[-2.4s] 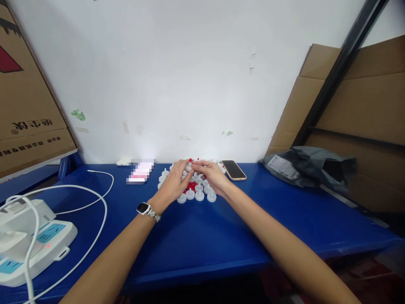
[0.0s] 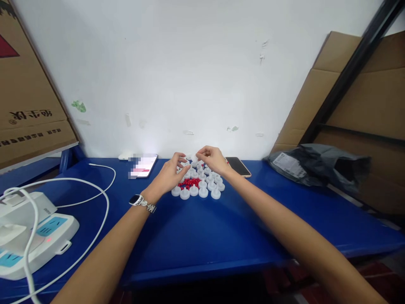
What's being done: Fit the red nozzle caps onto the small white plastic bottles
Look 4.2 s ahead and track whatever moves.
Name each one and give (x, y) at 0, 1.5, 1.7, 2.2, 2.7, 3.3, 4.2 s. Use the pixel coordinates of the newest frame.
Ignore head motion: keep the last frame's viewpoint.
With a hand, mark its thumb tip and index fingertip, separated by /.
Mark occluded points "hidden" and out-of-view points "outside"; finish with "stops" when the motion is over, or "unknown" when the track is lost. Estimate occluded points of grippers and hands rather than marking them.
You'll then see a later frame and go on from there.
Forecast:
left hand: (192, 166)/(188, 159) (186, 168)/(188, 167) (186, 168)/(188, 167) (180, 167)/(183, 166) (194, 172)/(194, 156) (200, 169)/(199, 161) (194, 169)/(194, 163)
right hand: (196, 157)/(197, 157) (195, 163)/(195, 165) (197, 163)/(197, 165) (192, 157)/(193, 154) (198, 163)/(199, 166) (201, 160)/(202, 173) (196, 163)/(196, 171)

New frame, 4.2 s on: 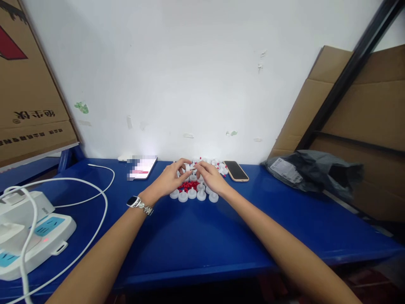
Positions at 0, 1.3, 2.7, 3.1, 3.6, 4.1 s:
white plastic nozzle top: hidden hidden (199, 168) (185, 157) (194, 169) (202, 159)
left hand: (193, 171)/(193, 165) (189, 174)/(187, 176) (201, 174)/(203, 162) (187, 155)/(190, 162) (195, 174)/(195, 166) (193, 173)/(192, 173)
right hand: (195, 166)/(195, 173) (200, 161)/(203, 161) (203, 163)/(205, 175) (213, 156)/(212, 171) (199, 168)/(197, 169) (205, 157)/(204, 157)

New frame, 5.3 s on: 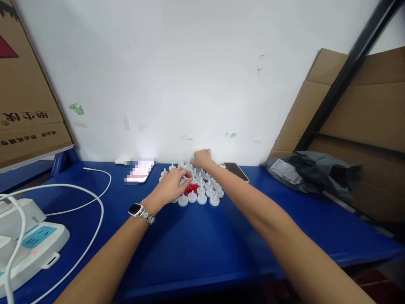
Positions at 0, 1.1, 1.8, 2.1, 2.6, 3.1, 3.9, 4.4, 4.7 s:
white plastic nozzle top: hidden (198, 171) (196, 167) (196, 170) (193, 166) (197, 164) (196, 166) (174, 159) (189, 169)
left hand: (193, 178)/(192, 181) (202, 176)/(198, 164) (199, 163)/(194, 173) (200, 172)/(200, 165) (195, 158)/(190, 173) (197, 161)/(196, 168) (200, 165)/(201, 165) (172, 151)/(178, 155) (192, 168)/(191, 164)
right hand: (195, 164)/(197, 159) (202, 166)/(203, 177) (204, 166)/(203, 179) (202, 165)/(202, 179) (198, 167)/(201, 180) (203, 161)/(204, 177) (203, 163)/(199, 177) (208, 160)/(211, 174) (194, 178)/(195, 186)

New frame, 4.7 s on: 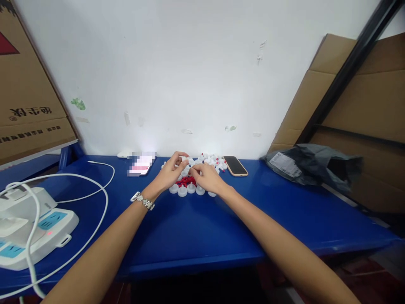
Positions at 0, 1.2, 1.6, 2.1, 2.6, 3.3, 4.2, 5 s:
white plastic nozzle top: hidden hidden (198, 153) (195, 167) (179, 153) (200, 153) hidden hidden
left hand: (189, 161)/(189, 157) (192, 167)/(192, 169) (192, 166)/(189, 156) (199, 172)/(200, 163) (185, 155)/(184, 154) (193, 167)/(189, 161) (196, 172)/(194, 173) (198, 164)/(201, 159)
right hand: (192, 170)/(193, 178) (202, 153)/(202, 154) (200, 149)/(200, 152) (201, 162)/(200, 173) (205, 159)/(205, 171) (201, 151)/(200, 151) (205, 156)/(208, 153) (200, 160)/(198, 165)

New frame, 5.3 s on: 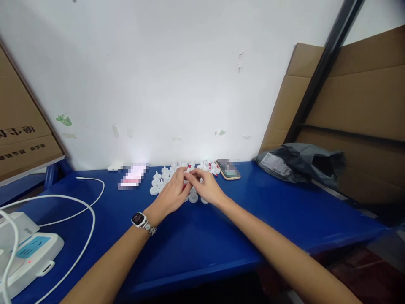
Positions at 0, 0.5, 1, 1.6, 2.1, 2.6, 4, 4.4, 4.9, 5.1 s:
white plastic nozzle top: (187, 173) (188, 176) (186, 175) (175, 165) (181, 175) (197, 156) hidden hidden hidden hidden
left hand: (191, 180)/(190, 170) (191, 180)/(191, 172) (189, 179)/(191, 170) (179, 167)/(180, 163) (184, 179)/(186, 172) (187, 177)/(185, 173) (189, 176)/(189, 177) (190, 175)/(189, 183) stops
right hand: (187, 174)/(187, 180) (191, 170)/(193, 183) (191, 170)/(190, 182) (196, 168)/(198, 179) (186, 176)/(186, 175) (199, 153)/(198, 154) (194, 167)/(197, 172) (192, 173)/(192, 179) (193, 173)/(194, 184) (192, 172)/(194, 183)

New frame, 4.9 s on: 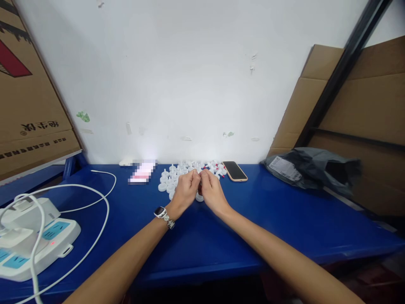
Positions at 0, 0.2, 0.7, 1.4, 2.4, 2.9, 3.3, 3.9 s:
white plastic nozzle top: (199, 172) (201, 172) (208, 171) (215, 174) (199, 208) stops
left hand: (198, 171)/(195, 184) (197, 170)/(196, 183) (194, 171)/(191, 178) (207, 183)/(207, 178) (202, 183)/(200, 188) (200, 177)/(197, 182) (199, 174)/(199, 174) (199, 170)/(195, 183)
right hand: (201, 171)/(202, 183) (200, 171)/(202, 181) (207, 164)/(208, 169) (216, 173)/(215, 176) (210, 170)/(214, 170) (207, 169)/(214, 170) (205, 173)/(206, 174) (199, 172)/(199, 177)

